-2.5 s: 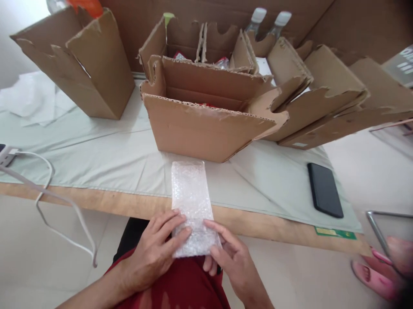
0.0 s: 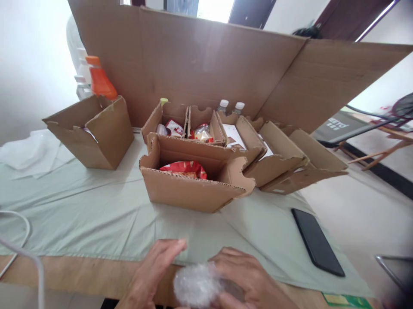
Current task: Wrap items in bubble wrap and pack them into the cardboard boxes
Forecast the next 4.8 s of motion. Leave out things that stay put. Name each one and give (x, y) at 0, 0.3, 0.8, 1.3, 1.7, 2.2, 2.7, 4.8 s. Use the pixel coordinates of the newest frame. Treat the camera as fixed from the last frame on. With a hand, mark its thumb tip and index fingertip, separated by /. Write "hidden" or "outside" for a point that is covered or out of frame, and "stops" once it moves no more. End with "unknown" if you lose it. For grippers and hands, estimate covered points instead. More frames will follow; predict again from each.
bubble wrap sheet: (197, 285) (250, 156) (218, 154) (206, 165) (206, 167) (203, 165) hidden hidden
cardboard box with red snack bags: (192, 179) (192, 179) (190, 176) (188, 178) (188, 178) (185, 178) (188, 177) (259, 178)
left hand: (180, 283)/(183, 242) (169, 208)/(163, 178) (160, 193)/(166, 177) (161, 199)/(168, 189) (162, 200)/(168, 190) (161, 202)/(168, 192) (160, 192)/(170, 184) (154, 195)/(157, 145)
right hand: (214, 294)/(211, 302) (255, 162)/(259, 150) (226, 158)/(228, 155) (205, 171)/(217, 176) (211, 176)/(212, 178) (206, 169)/(211, 163) (207, 176)/(208, 177) (370, 222)/(314, 192)

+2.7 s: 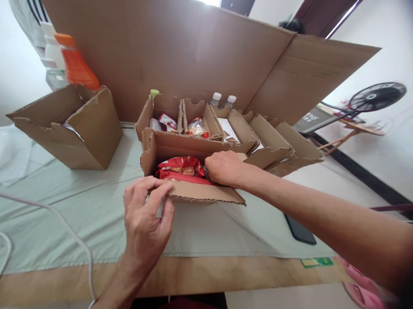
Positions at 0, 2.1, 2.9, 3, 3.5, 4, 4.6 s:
cardboard box with red snack bags: (191, 174) (271, 176) (72, 202) (69, 199) (109, 154) (113, 125) (113, 125)
left hand: (164, 193)/(174, 184) (178, 206)/(169, 148) (76, 282)/(3, 265) (87, 276)/(19, 257) (134, 197)/(98, 175) (132, 243)/(138, 227) (116, 257)/(125, 243)
right hand: (205, 171)/(206, 172) (366, 209)/(315, 185) (127, 159)/(131, 138) (121, 162)/(126, 140) (148, 182)/(143, 177) (142, 188)/(134, 189) (74, 146)/(71, 122)

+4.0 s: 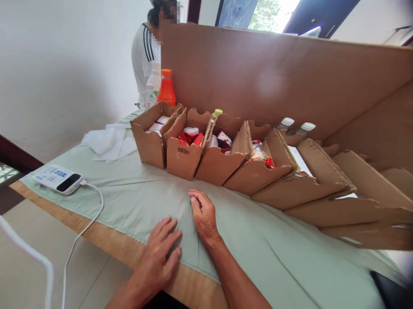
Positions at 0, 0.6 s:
left hand: (176, 245)/(183, 232) (162, 251)/(172, 243)
right hand: (193, 198)/(185, 196) (158, 150)/(160, 132)

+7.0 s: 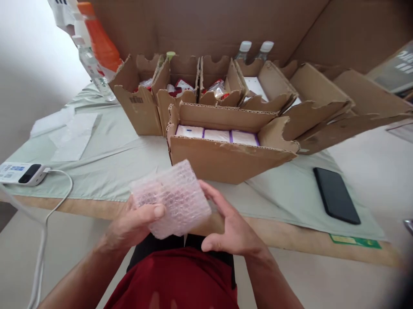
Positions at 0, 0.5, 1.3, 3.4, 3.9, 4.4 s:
bubble wrap sheet: (173, 199) (202, 202) (208, 204) (224, 136) stops
left hand: (165, 204)/(179, 192) (163, 205)/(157, 212) (179, 204)/(182, 192) (226, 125)/(189, 135) (181, 222)/(177, 196) (190, 151)/(178, 130)
right hand: (187, 242)/(190, 188) (243, 197)/(242, 191) (260, 210)/(258, 202) (258, 140)/(252, 152) (279, 182)/(290, 156) (253, 159)/(256, 140)

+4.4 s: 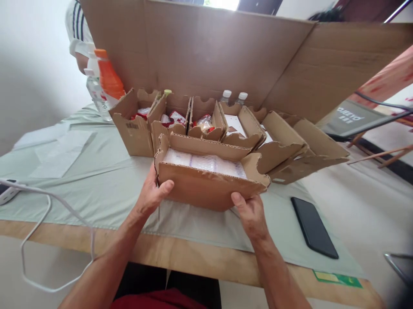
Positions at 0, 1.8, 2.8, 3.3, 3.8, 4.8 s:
cardboard box with white and purple packs: (208, 174) (57, 162) (107, 126) stops
left hand: (175, 178)/(167, 155) (69, 193)/outside (125, 154)/(134, 165) (143, 179)/(142, 175) (200, 207)/(200, 191) (200, 209)/(200, 193)
right hand: (231, 189)/(235, 170) (92, 135)/(107, 133) (120, 166)/(113, 165) (106, 244)/(108, 242) (268, 297)/(252, 293) (316, 175)/(301, 170)

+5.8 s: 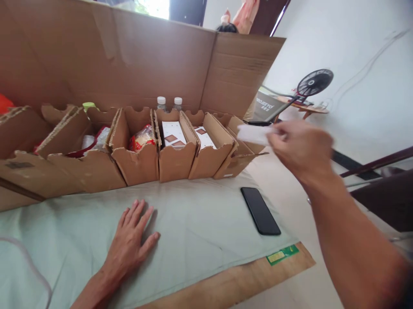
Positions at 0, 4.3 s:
bubble wrap sheet: (256, 135) (148, 228)
left hand: (152, 230)/(152, 208) (121, 220)/(129, 210)

